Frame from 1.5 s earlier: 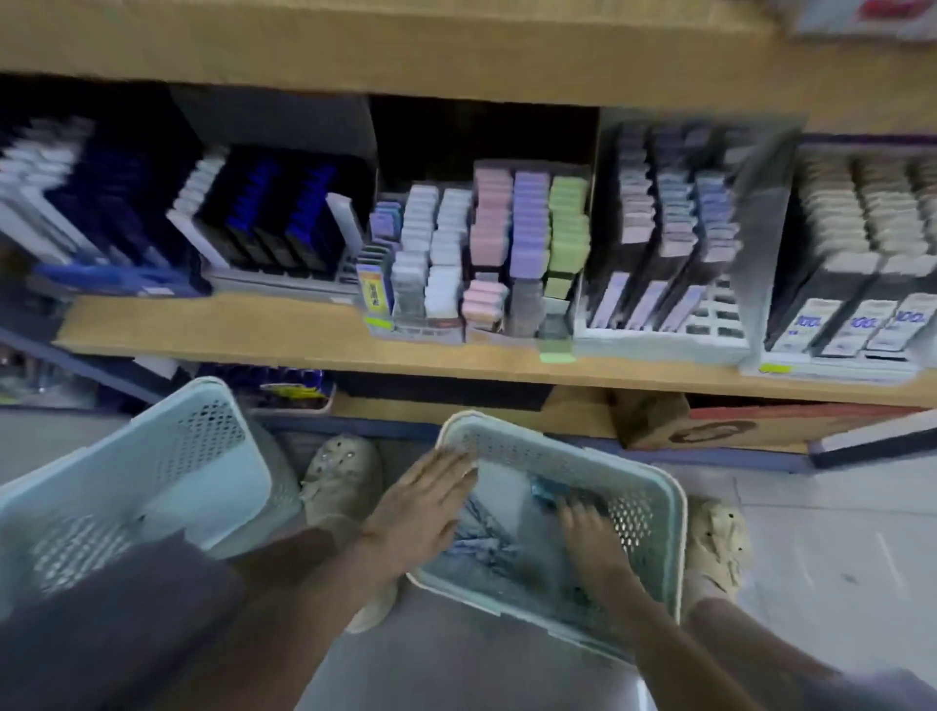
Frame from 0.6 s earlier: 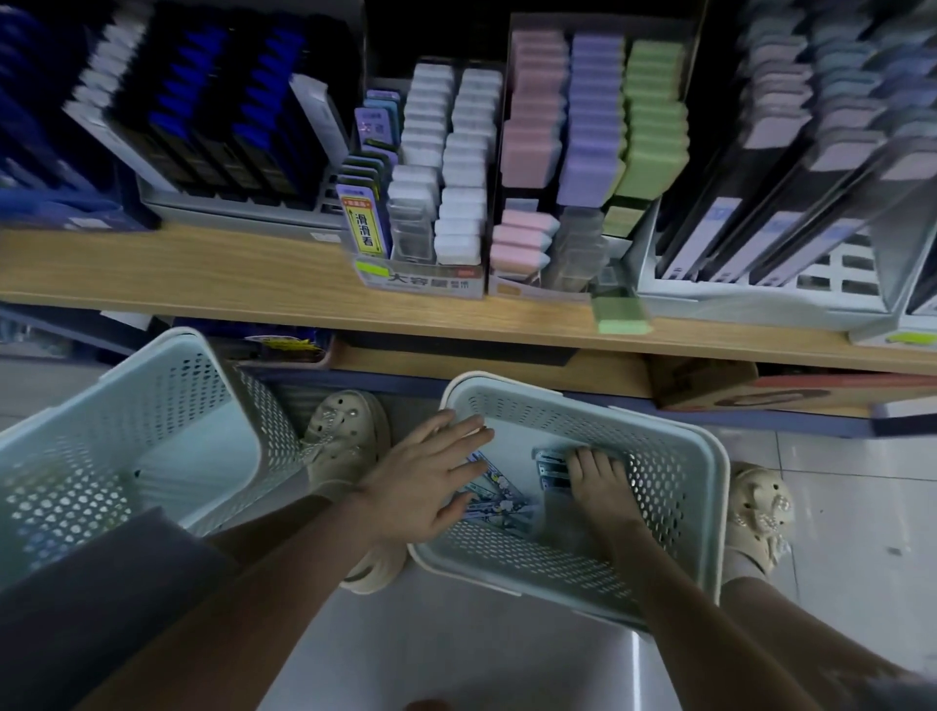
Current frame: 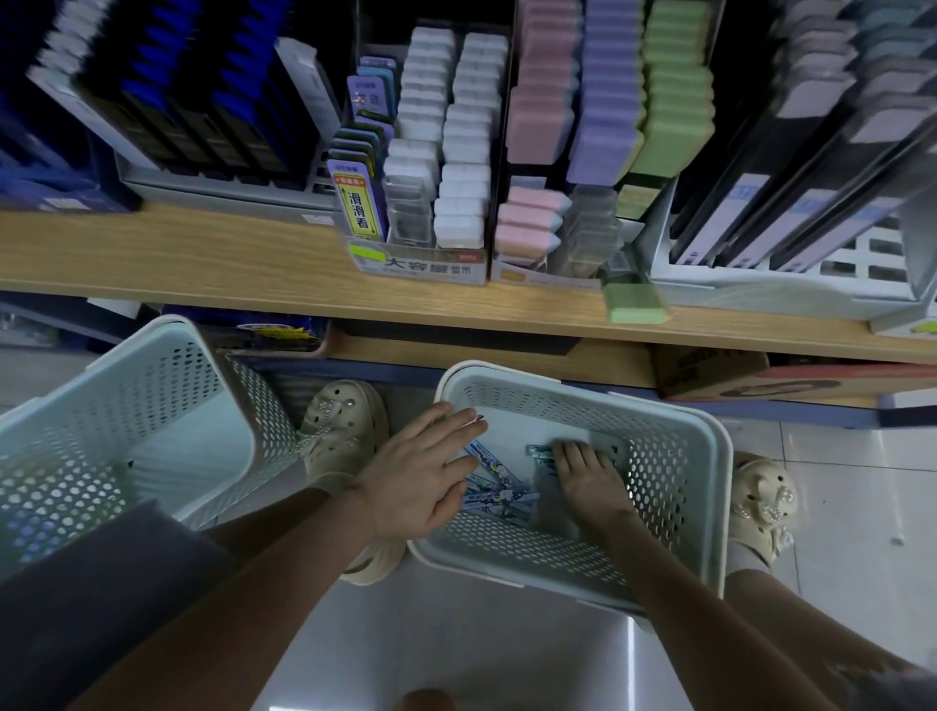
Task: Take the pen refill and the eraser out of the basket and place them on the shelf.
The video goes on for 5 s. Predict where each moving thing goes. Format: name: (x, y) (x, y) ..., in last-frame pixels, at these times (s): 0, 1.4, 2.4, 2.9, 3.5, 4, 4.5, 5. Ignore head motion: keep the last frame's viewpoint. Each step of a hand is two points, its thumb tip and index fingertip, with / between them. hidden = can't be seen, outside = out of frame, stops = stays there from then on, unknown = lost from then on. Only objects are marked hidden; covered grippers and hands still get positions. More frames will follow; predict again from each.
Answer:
left hand: (464, 478)/(469, 462) (596, 527)/(586, 501) unknown
right hand: (574, 483)/(558, 428) (567, 505)/(563, 478) unknown

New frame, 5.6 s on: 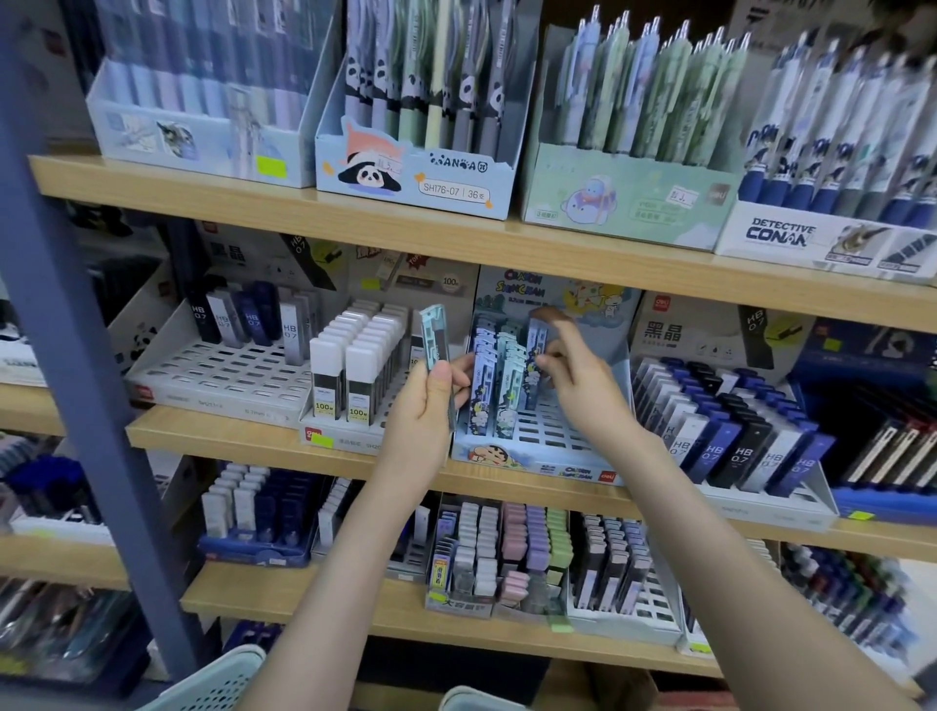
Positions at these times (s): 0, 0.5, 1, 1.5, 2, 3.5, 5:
teal cartoon refill case: (435, 349) (437, 352) (562, 367) (563, 372) (545, 367) (532, 378) (532, 375)
left hand: (444, 362)/(470, 387) (442, 367)/(466, 389) (485, 368)/(477, 343) (511, 397)/(473, 332) (512, 398)/(475, 333) (511, 398)/(473, 336) (502, 406)/(470, 341)
right hand: (540, 352)/(531, 311) (535, 372)/(533, 332) (578, 350)/(575, 353) (562, 358)/(563, 346) (547, 354)/(544, 321) (539, 371)/(520, 344) (545, 389)/(527, 332)

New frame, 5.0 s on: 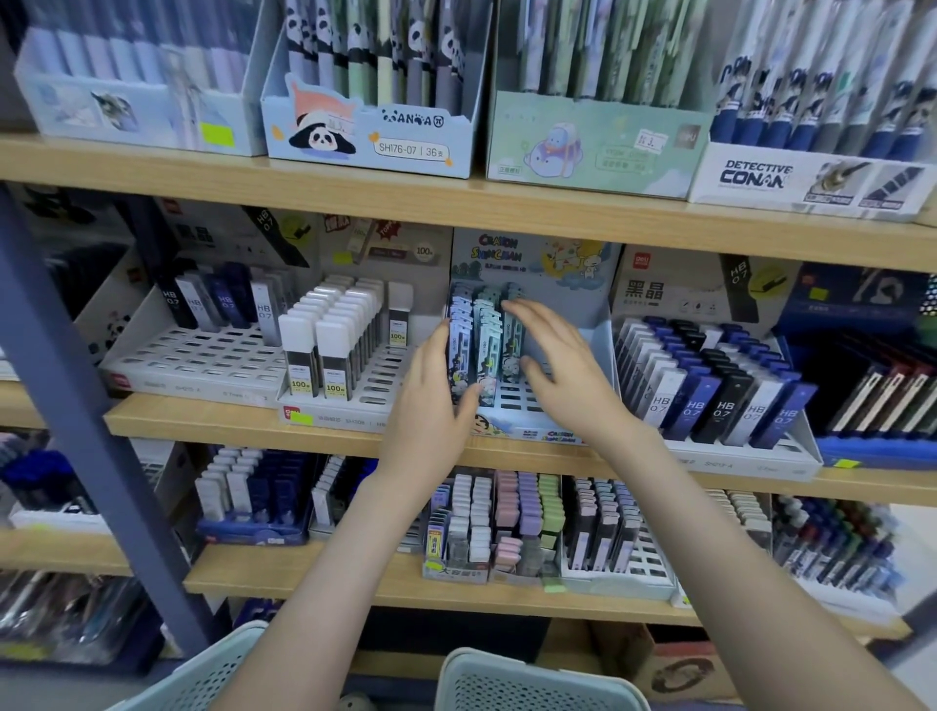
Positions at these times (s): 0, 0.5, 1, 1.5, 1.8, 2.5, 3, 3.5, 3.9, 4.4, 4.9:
mint green cartoon refill case: hidden hidden hidden outside outside outside outside outside outside outside (530, 667)
left hand: (480, 374)/(445, 310) (501, 581)/(509, 542) outside outside outside outside outside outside outside outside outside/(528, 686)
right hand: (525, 355)/(503, 298) (540, 557)/(528, 523) outside outside outside outside outside outside outside outside (527, 704)/(524, 693)

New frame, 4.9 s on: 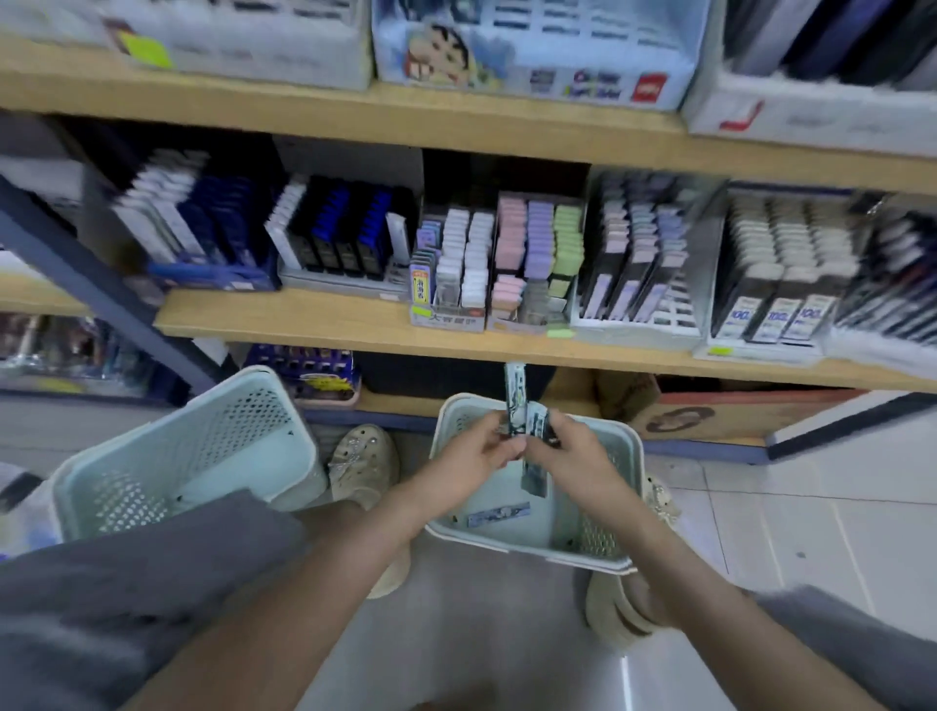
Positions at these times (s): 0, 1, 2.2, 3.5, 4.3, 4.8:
teal cartoon refill case: (536, 447) (513, 243) outside outside outside hidden
blue cartoon refill case: hidden (479, 301) outside outside outside outside
mint green cartoon refill case: (515, 402) (446, 186) outside outside outside outside
left hand: (520, 445)/(521, 423) (468, 282)/(508, 249) outside outside outside outside
right hand: (518, 437)/(515, 428) (490, 212)/(469, 171) outside outside outside outside

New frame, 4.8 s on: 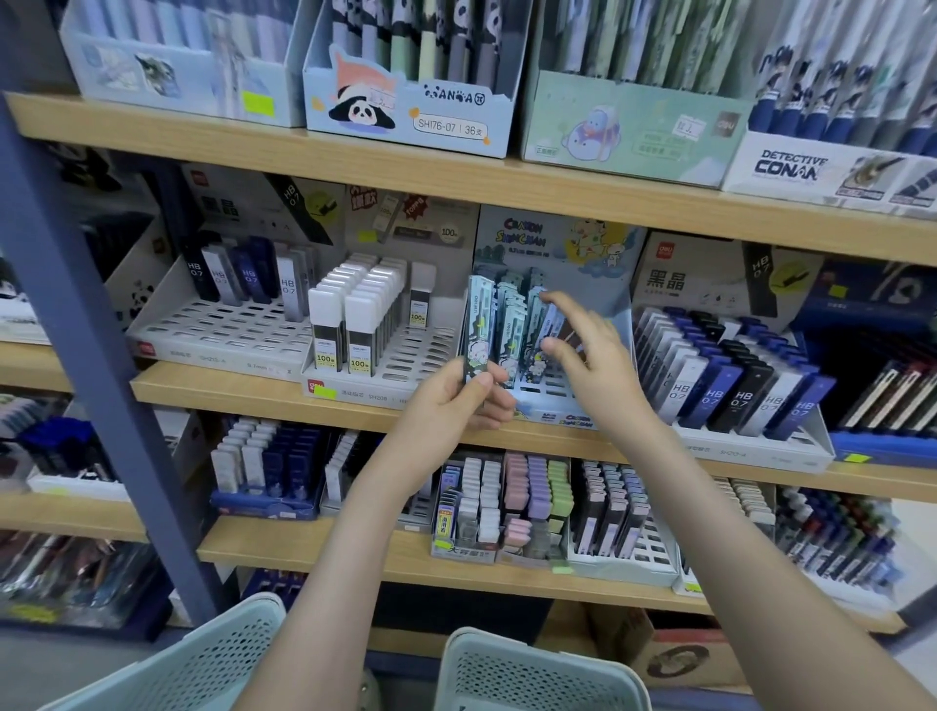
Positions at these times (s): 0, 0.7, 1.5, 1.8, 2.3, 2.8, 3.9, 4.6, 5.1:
mint green cartoon refill case: (479, 331) (573, 329) (544, 344) stops
blue cartoon refill case: outside outside outside outside outside outside (616, 377) (579, 308) (574, 301)
left hand: (486, 371)/(506, 376) (501, 352)/(506, 329) (512, 352)/(469, 295) (496, 374)/(470, 316) outside/(455, 680) outside (495, 393)/(484, 352) (535, 359)/(512, 288) (535, 362)/(511, 290)
right hand: (545, 336)/(541, 290) (574, 320)/(608, 262) (538, 349)/(533, 304) (538, 362)/(544, 301) outside/(506, 701) outside (637, 349)/(647, 320) (608, 294)/(597, 290) (601, 299)/(582, 257)

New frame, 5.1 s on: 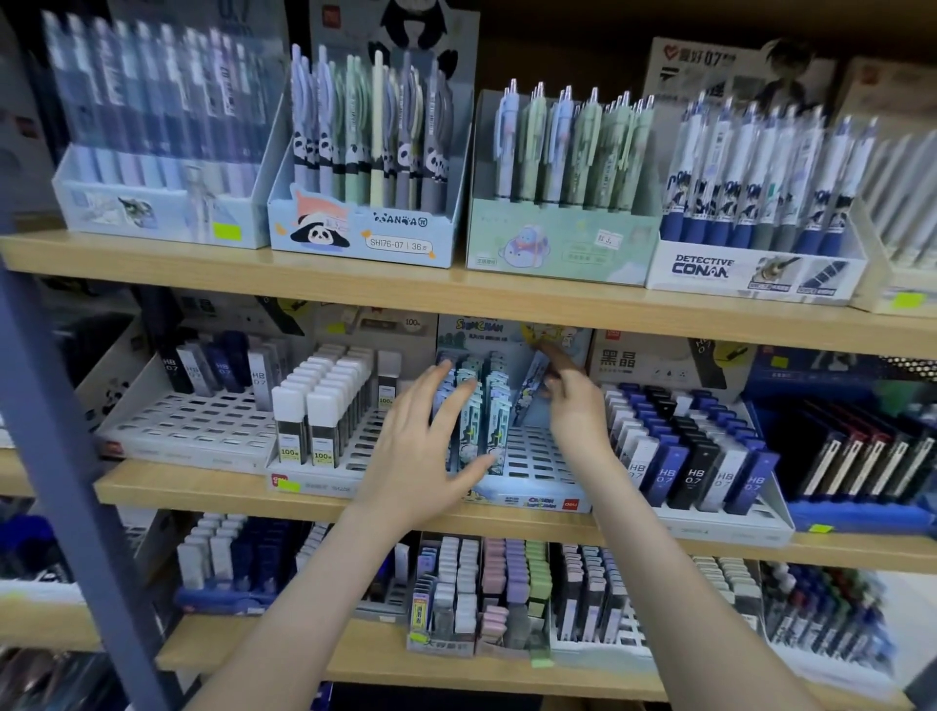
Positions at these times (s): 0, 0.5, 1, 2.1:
right hand: (558, 379)/(538, 339) (545, 374)/(534, 343) (559, 379)/(525, 346) (512, 381)/(513, 350)

